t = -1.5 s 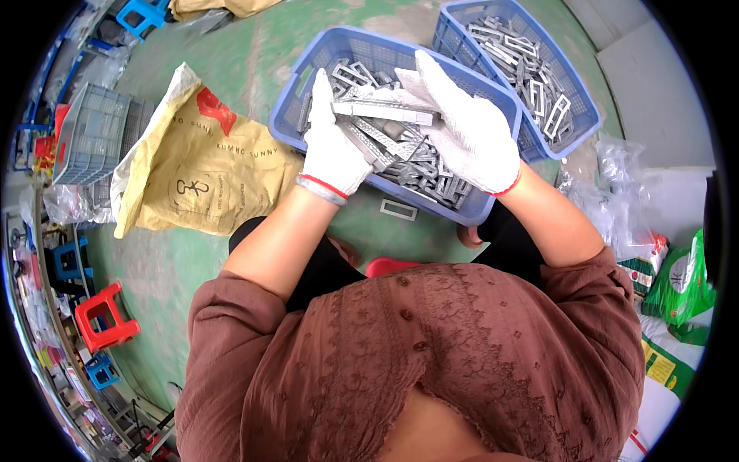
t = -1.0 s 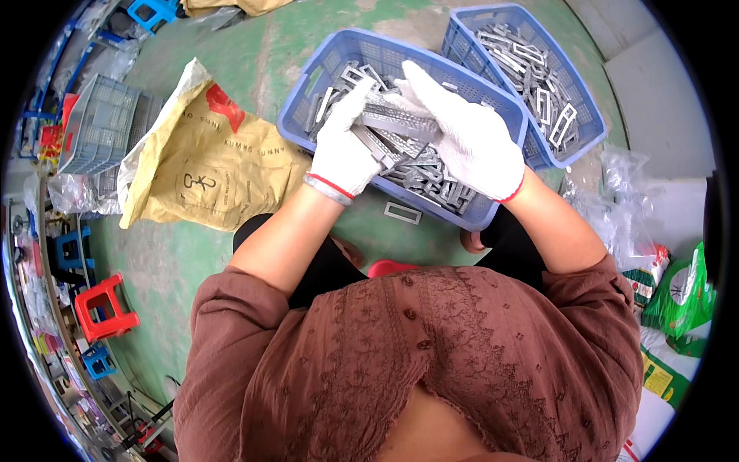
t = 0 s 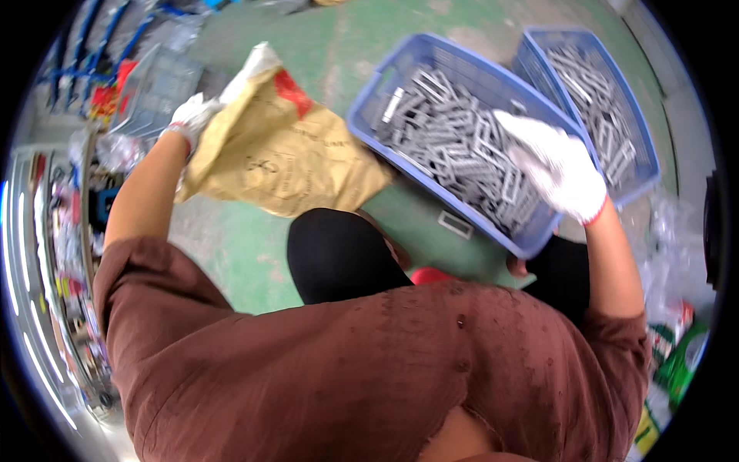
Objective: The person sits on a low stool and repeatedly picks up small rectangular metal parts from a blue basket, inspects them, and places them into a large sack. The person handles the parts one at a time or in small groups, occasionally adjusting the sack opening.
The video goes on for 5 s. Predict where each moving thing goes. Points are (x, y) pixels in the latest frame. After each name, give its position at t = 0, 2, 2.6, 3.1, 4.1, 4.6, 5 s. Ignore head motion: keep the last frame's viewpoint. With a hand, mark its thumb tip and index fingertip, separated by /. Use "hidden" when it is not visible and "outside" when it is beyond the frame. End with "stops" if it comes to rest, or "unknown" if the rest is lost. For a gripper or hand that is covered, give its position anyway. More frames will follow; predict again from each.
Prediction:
rectangular metal frame: hidden (463, 151) (453, 152) (446, 179) (620, 277) (594, 291) hidden
left hand: (221, 108)/(213, 107) (452, 110)/(484, 128) (453, 115)/(481, 129) (435, 121)/(480, 172) (436, 166)/(434, 186) (429, 173)/(428, 193) (421, 178)/(422, 196)
right hand: (522, 153)/(503, 122) (477, 113)/(462, 120) (477, 118)/(461, 125) (483, 158)/(479, 153) (627, 280)/(625, 286) (596, 288)/(598, 290) (578, 280)/(587, 282)

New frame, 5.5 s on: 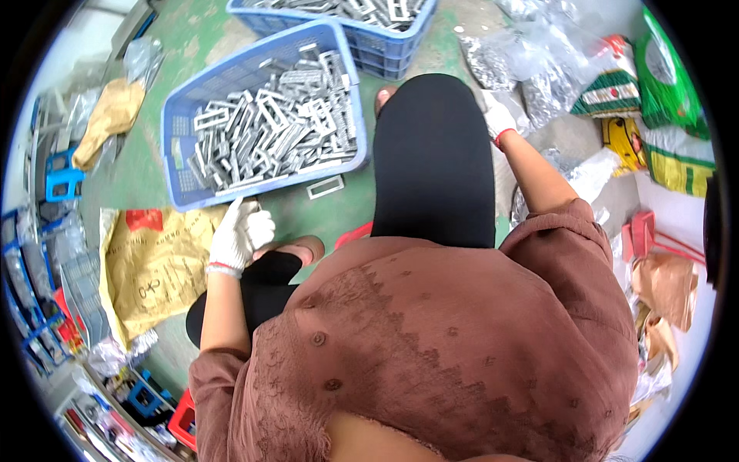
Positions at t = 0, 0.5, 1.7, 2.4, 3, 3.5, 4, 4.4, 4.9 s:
rectangular metal frame: hidden hidden (284, 103) (223, 136) (222, 150) (225, 157) (204, 200) (201, 201) (218, 196)
left hand: (238, 199)/(256, 206) (238, 198)/(257, 205) (218, 154)/(245, 155) (204, 161)/(218, 142) (204, 171)/(203, 147) (194, 170)/(188, 149) (164, 183)/(178, 164) (165, 179)/(186, 153) (179, 160)/(197, 144)
right hand: (470, 117)/(477, 91) (461, 109)/(461, 101) (302, 104)/(270, 82) (242, 133)/(230, 107) (243, 146)/(224, 119) (241, 135)/(235, 102) (319, 137)/(334, 120) (328, 117)/(335, 111) (224, 163)/(212, 150)

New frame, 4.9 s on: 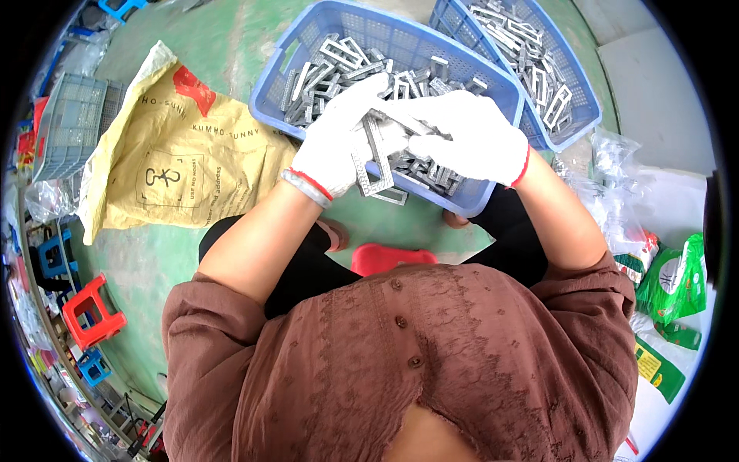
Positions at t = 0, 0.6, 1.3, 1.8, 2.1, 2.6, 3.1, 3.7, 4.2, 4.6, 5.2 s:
rectangular metal frame: (371, 155) (374, 154) (344, 136) (317, 133) (314, 129) (334, 137) (346, 138) (353, 153) (324, 130) (73, 123) hidden
rectangular metal frame: (406, 121) (390, 126) (359, 115) (320, 129) (317, 126) hidden hidden hidden hidden hidden hidden
rectangular metal frame: hidden hidden hidden (394, 136) (393, 138) (380, 87) (377, 108) (368, 142) hidden hidden hidden
left hand: (369, 84)/(388, 86) (366, 88)/(381, 64) (313, 78)/(336, 71) (287, 76)/(321, 60) (293, 77)/(320, 65) (324, 76)/(338, 75) (326, 72)/(352, 61) (336, 79)/(356, 79) (294, 76)/(303, 55) (67, 90)/(68, 92) (112, 109)/(131, 125)
right hand: (421, 139)/(402, 108) (396, 139)/(414, 56) (402, 131)/(389, 112) (416, 151)/(412, 127) (414, 148)/(416, 140) (402, 115)/(396, 119) (401, 157)/(377, 111) (378, 139)/(351, 122) (389, 115)/(348, 93) (423, 105)/(411, 91) (391, 125)/(411, 120)

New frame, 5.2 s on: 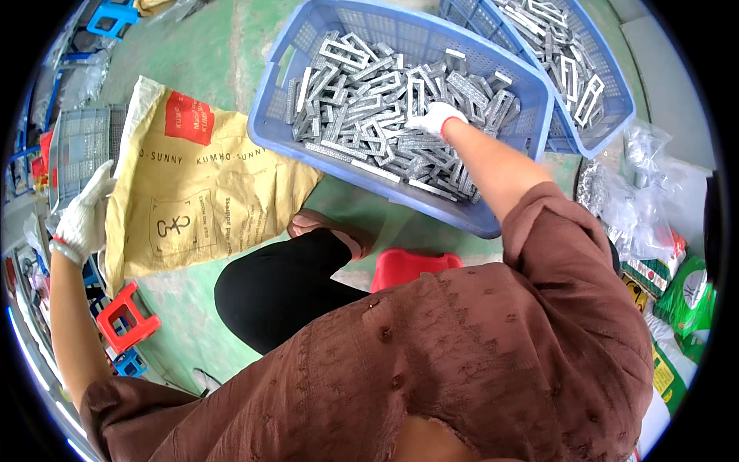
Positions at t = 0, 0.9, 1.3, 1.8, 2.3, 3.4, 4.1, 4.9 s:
rectangular metal frame: hidden (392, 112) (383, 131) (361, 122) (330, 146) (321, 154) (326, 148) (316, 150)
rectangular metal frame: hidden hidden hidden hidden hidden hidden (356, 80) (340, 100)
left hand: (103, 172)/(128, 177) (344, 97)/(369, 105) (337, 91)/(370, 100) (311, 90)/(349, 88) (287, 100)/(322, 106) (303, 102)/(328, 104) (294, 79)/(333, 87) (306, 105)/(307, 71)
right hand: (405, 127)/(427, 118) (429, 150)/(410, 135) (417, 166)/(389, 145) (387, 142)/(359, 102) (401, 113)/(401, 79) (381, 105)/(389, 94) (381, 97)/(374, 83) (357, 128)/(353, 96)

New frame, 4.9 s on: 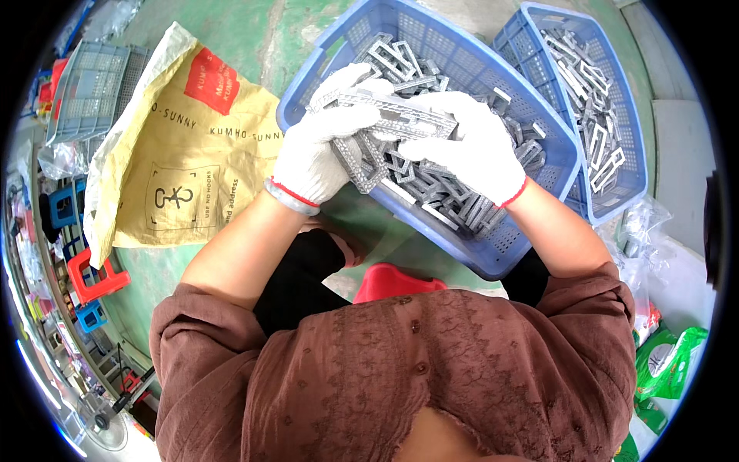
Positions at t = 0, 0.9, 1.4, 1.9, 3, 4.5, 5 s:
rectangular metal frame: (359, 159) (341, 158) (326, 146) (339, 146) (412, 252) (384, 248) (399, 240)
rectangular metal frame: (398, 115) (354, 148) (331, 142) hidden hidden hidden hidden
rectangular metal frame: hidden hidden (403, 58) (386, 72) (480, 215) (422, 220) (454, 194)
left hand: (365, 111)/(370, 72) (337, 93)/(346, 106) (308, 84)/(340, 83) (309, 87)/(335, 77) (393, 175)/(437, 156) (337, 145)/(404, 138) (359, 151)/(418, 137)
right hand: (409, 150)/(409, 113) (399, 162)/(367, 139) (394, 86)/(408, 73) (413, 101)/(420, 98) (501, 260)/(488, 211) (474, 242)/(470, 213) (513, 216)/(466, 194)

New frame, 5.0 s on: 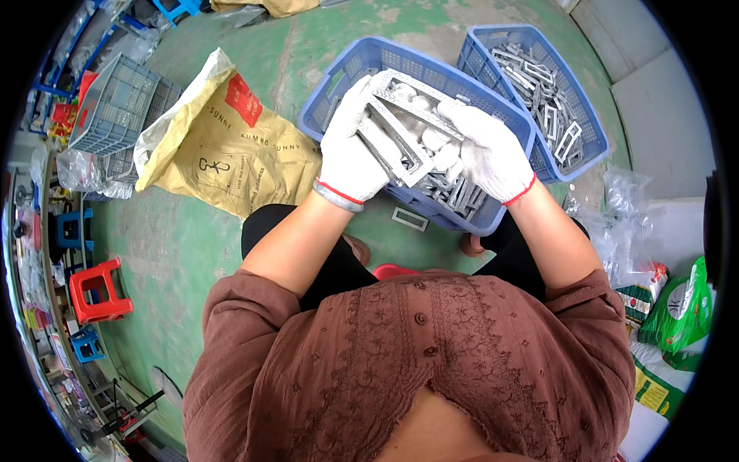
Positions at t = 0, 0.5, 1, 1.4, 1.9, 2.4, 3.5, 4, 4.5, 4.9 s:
large yellow woven sack: (227, 144) (227, 144) (227, 144) (227, 144) (227, 144) (250, 166) (232, 154) stops
rectangular metal frame: (393, 143) (382, 149) (381, 153) (365, 139) (164, 85) hidden hidden hidden hidden hidden
rectangular metal frame: (418, 106) (399, 115) (401, 118) (388, 112) hidden hidden hidden hidden hidden hidden
left hand: (364, 85)/(393, 78) (362, 92)/(389, 76) (361, 89)/(407, 92) (341, 79)/(376, 80) (164, 50)/(167, 60) (201, 99)/(201, 139) (217, 131)/(200, 94) (359, 121)/(345, 110) (365, 116)/(366, 121) (352, 104)/(367, 113)
right hand: (456, 111)/(428, 114) (412, 156)/(425, 153) (403, 163)/(429, 159) (402, 177)/(429, 171) (430, 154)/(447, 156) (445, 134)/(464, 140) (390, 171)/(391, 166) (398, 174)/(405, 164) (419, 122)/(407, 135) (414, 103)/(393, 114)

